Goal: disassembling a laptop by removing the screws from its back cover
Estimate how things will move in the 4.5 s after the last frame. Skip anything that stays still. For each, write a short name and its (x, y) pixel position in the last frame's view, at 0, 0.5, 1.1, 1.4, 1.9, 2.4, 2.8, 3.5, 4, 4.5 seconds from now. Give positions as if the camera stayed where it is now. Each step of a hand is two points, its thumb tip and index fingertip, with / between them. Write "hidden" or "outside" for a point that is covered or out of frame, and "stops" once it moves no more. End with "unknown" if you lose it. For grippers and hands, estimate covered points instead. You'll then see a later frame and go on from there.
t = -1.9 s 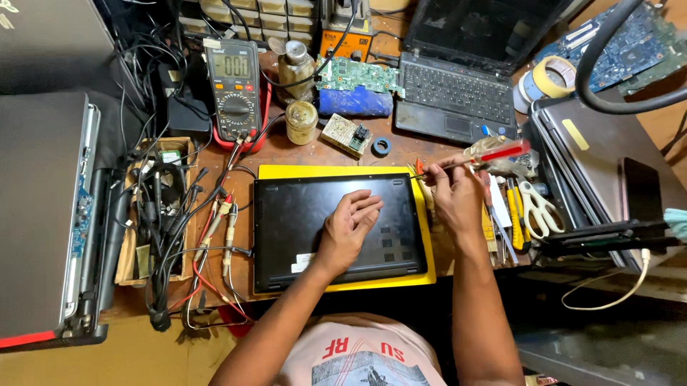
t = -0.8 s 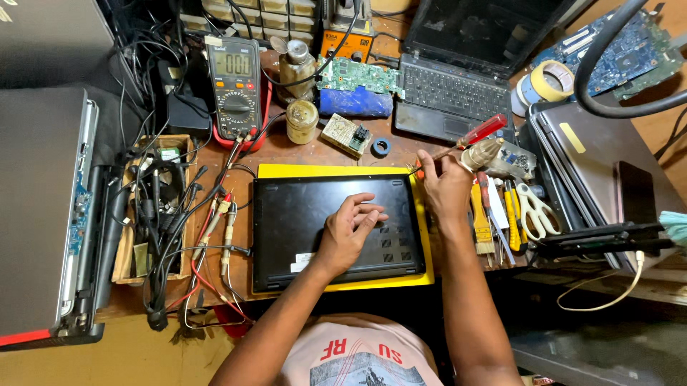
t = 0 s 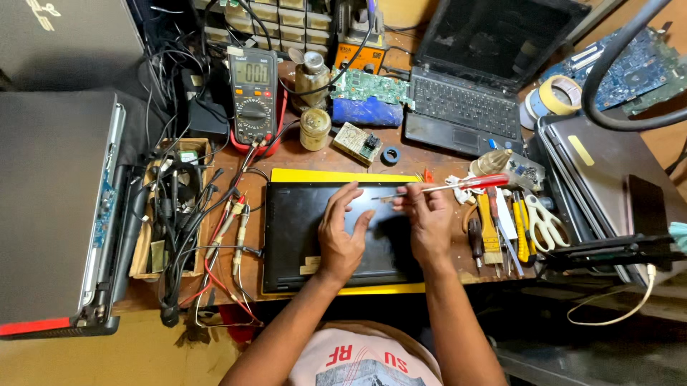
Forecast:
red-handled screwdriver: (444, 188) (430, 204) (432, 209) (429, 208) (437, 215) (436, 212) (434, 161) (418, 148) stops
left hand: (372, 209)/(361, 190) (378, 217)/(377, 210) (372, 215)/(372, 216) (363, 209)/(364, 217) (352, 204)/(357, 215) (357, 208)/(361, 213) (360, 210)/(354, 190) stops
right hand: (412, 184)/(408, 188) (394, 200)/(390, 205) (396, 205)/(391, 210) (390, 206)/(386, 210) (401, 207)/(395, 210) (402, 205)/(396, 208) (395, 166)/(399, 175) (381, 162)/(398, 170) (380, 160)/(387, 160) (388, 167)/(385, 156)

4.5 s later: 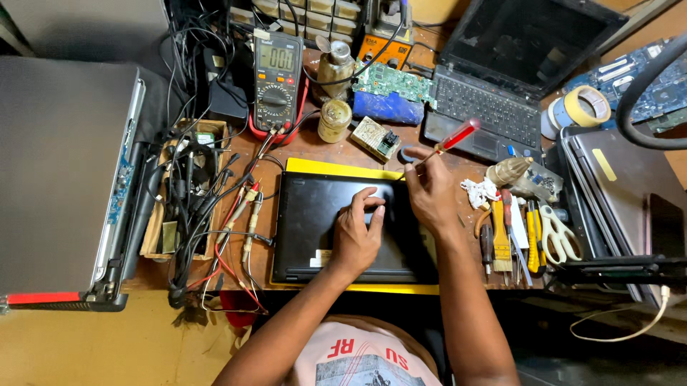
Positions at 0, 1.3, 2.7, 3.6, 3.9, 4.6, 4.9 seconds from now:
red-handled screwdriver: (438, 149) (438, 152) (440, 205) (443, 213) (442, 214) (446, 210) (444, 201)
left hand: (379, 209)/(376, 190) (379, 211)/(376, 191) (375, 204)/(375, 209) (371, 200)/(375, 211) (371, 200)/(375, 210) (367, 201)/(372, 213) (360, 208)/(360, 218)
right hand: (409, 166)/(406, 155) (399, 163)/(410, 168) (405, 200)/(397, 204) (415, 204)/(406, 206) (414, 205)/(405, 207) (414, 203)/(406, 207) (400, 200)/(394, 208)

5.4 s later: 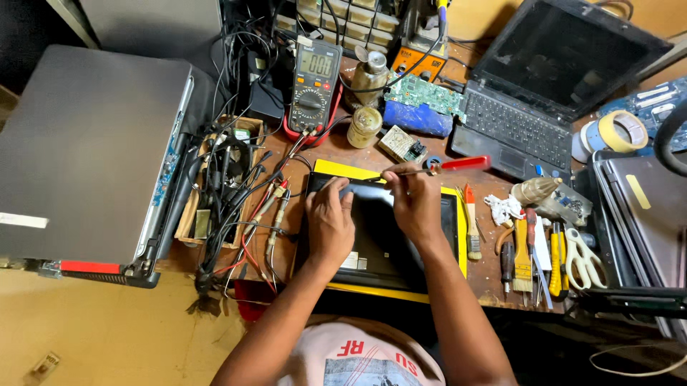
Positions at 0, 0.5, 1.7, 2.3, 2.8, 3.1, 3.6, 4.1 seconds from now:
red-handled screwdriver: (432, 169) (397, 150) (381, 148) (384, 139) (390, 138) (372, 136) (332, 135) (330, 127)
left hand: (348, 191)/(345, 179) (351, 197)/(347, 183) (354, 197)/(346, 183) (353, 198)/(345, 183) (337, 192)/(333, 188) (306, 194)/(290, 178) stops
right hand: (384, 172)/(383, 174) (363, 166)/(371, 168) (358, 165)/(357, 150) (362, 163)/(362, 161) (358, 160)/(353, 164) (337, 155)/(336, 154) (306, 160)/(321, 162) (304, 153)/(313, 155)

